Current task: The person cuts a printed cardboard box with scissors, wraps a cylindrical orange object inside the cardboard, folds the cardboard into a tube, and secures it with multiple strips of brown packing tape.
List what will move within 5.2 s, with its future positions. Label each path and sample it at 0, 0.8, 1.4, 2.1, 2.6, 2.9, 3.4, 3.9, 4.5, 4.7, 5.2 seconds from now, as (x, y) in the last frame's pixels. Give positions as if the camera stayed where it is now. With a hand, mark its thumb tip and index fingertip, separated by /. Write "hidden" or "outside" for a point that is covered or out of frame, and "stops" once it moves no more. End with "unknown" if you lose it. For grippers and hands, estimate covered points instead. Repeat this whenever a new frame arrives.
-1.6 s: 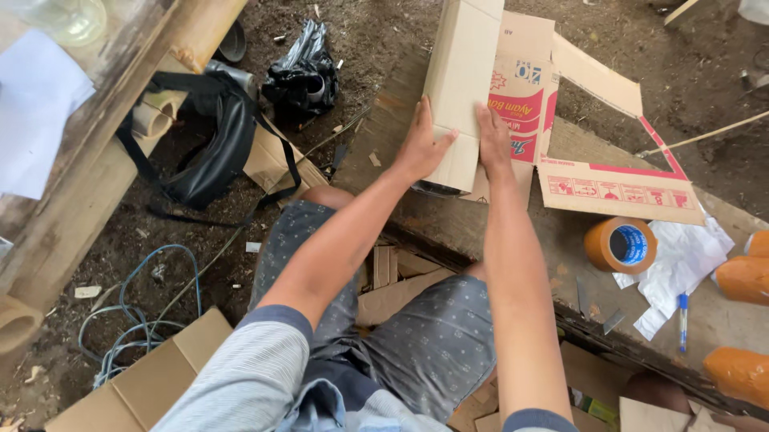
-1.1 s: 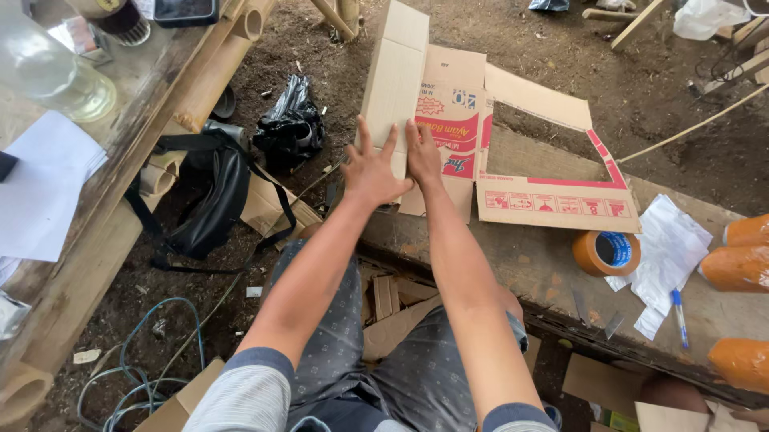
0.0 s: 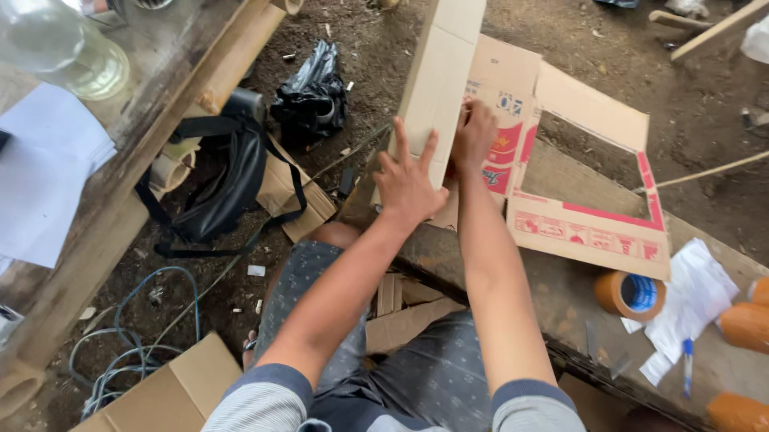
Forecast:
printed cardboard wrapping: (459, 102) (467, 137) (469, 116) (471, 121) (463, 115) (466, 120) (476, 116) (483, 123) (493, 122) (472, 118) (469, 107)
brown packing tape roll: (631, 295) (634, 290) (611, 335) (612, 345) stops
left hand: (441, 194)/(433, 133) (443, 183)/(430, 123) (434, 156)/(431, 120) (428, 161)/(430, 125) (433, 162)/(397, 100) (426, 164)/(402, 114) (435, 163)/(399, 127) (458, 174)/(420, 133) (455, 169)/(430, 132) (437, 168)/(410, 128) (433, 178)/(406, 122)
right hand: (462, 102)/(468, 102) (600, 289)/(655, 280) (576, 329)/(623, 318) (521, 220)/(550, 203) (448, 164)/(440, 151) (442, 169)/(438, 157) (457, 152)/(450, 159) (469, 166)/(476, 143) (462, 201)/(480, 161) (430, 194)/(455, 151) (492, 76)/(498, 80)

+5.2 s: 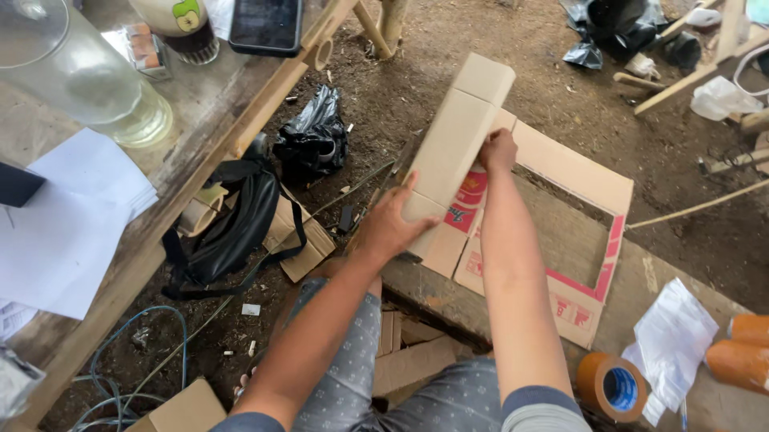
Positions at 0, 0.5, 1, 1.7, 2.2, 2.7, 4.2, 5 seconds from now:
printed cardboard wrapping: (469, 156) (464, 158) (466, 163) (484, 172) (499, 181) (461, 167) (463, 168) (487, 179)
left hand: (440, 222)/(413, 169) (440, 227)/(401, 170) (429, 209)/(404, 174) (449, 231)/(427, 196) (486, 259)/(475, 217) (439, 246)/(437, 196) (466, 253)/(473, 208) (452, 191)/(442, 189)
right hand: (487, 128)/(492, 131) (487, 131)/(489, 137) (461, 189)/(470, 177) (489, 210)/(495, 189) (474, 238)/(504, 208) (481, 181)/(482, 174) (481, 208)/(486, 189) (495, 210)/(493, 207)

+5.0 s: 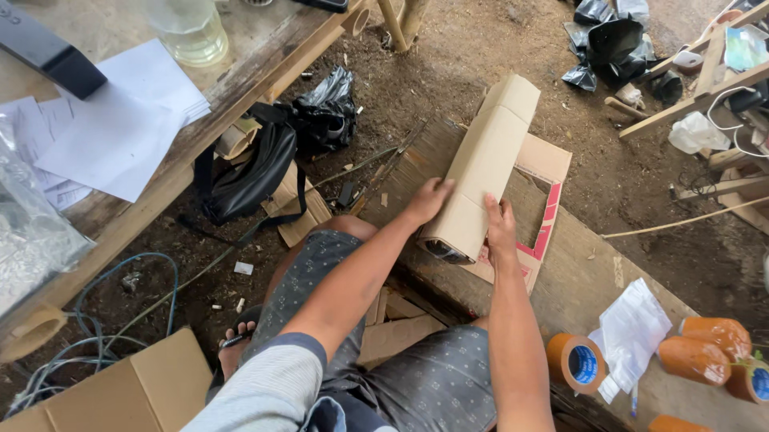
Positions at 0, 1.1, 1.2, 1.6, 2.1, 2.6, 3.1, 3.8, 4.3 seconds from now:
printed cardboard wrapping: (487, 168) (465, 163) (467, 160) (470, 163) (461, 157) (465, 154) (459, 155) (465, 183) (465, 182)
left hand: (454, 174)/(443, 174) (438, 183)/(424, 165) (437, 179)/(429, 168) (456, 188)/(436, 165) (458, 188)/(427, 167) (451, 197)/(438, 180) (442, 186)/(430, 169) (445, 207)/(439, 197) (429, 202)/(420, 171)
right hand: (491, 196)/(488, 197) (472, 226)/(487, 230) (471, 224)/(486, 230) (472, 191)/(473, 192) (474, 191)/(459, 190) (468, 204)/(457, 196) (531, 221)/(527, 230) (440, 260)/(452, 225) (450, 264)/(453, 236)

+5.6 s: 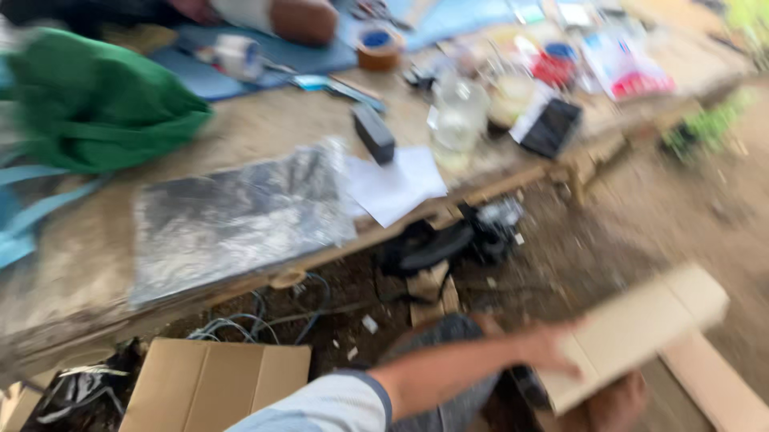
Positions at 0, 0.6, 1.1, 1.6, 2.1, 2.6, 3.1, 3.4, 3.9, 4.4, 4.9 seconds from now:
printed cardboard wrapping: (631, 336) (610, 302) (632, 333) (633, 337) (635, 342) (629, 352) (629, 352) (625, 350) (625, 353) (634, 339) (635, 334)
left hand: (595, 384)/(598, 307) (588, 371)/(580, 295) (593, 385)/(602, 308) (587, 383)/(583, 308) (581, 383)/(578, 319) (578, 387)/(571, 327) (579, 388)/(575, 330) (583, 391)/(575, 324) (589, 400)/(581, 328) (586, 388)/(582, 323) (578, 380)/(583, 315)
right hand: (606, 350)/(617, 341) (604, 337)/(620, 336) (606, 358)/(630, 363) (591, 348)/(620, 355) (590, 375)/(606, 367) (652, 377)/(662, 358) (655, 339)/(670, 352) (644, 295)/(744, 350) (642, 308)/(738, 347) (633, 304)/(716, 324) (634, 304)/(714, 326)

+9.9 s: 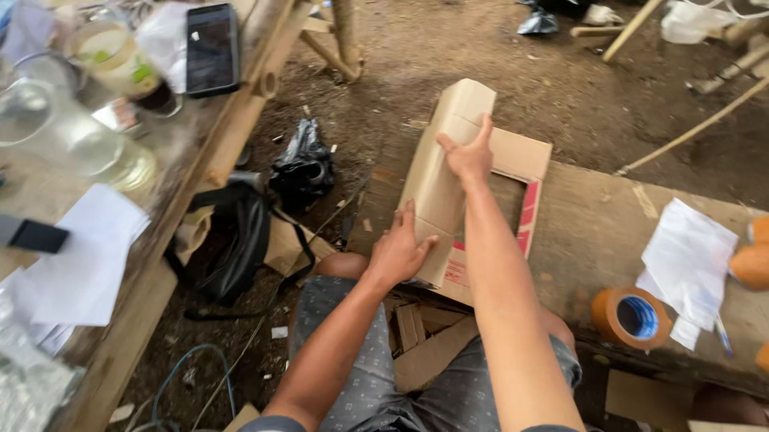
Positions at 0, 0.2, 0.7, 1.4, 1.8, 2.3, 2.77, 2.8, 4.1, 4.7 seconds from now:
printed cardboard wrapping: (445, 186) (452, 187) (469, 185) (483, 192) (484, 194) (485, 196) (482, 194) (483, 195) (479, 190) (473, 189)
left hand: (433, 239)/(406, 201) (443, 244)/(421, 202) (473, 272)/(458, 232) (490, 253)/(476, 244) (497, 260)/(481, 216) (490, 260)/(479, 216) (486, 260)/(476, 214) (486, 259)/(476, 214) (489, 277)/(480, 218) (489, 275)/(497, 231)
right hand: (437, 138)/(490, 113) (451, 138)/(503, 115) (488, 151)/(510, 138) (470, 170)/(529, 148) (499, 161)/(526, 148) (513, 205)/(529, 204) (509, 235)/(530, 219) (511, 241)/(535, 225) (481, 129)/(512, 128) (458, 146)/(516, 133)

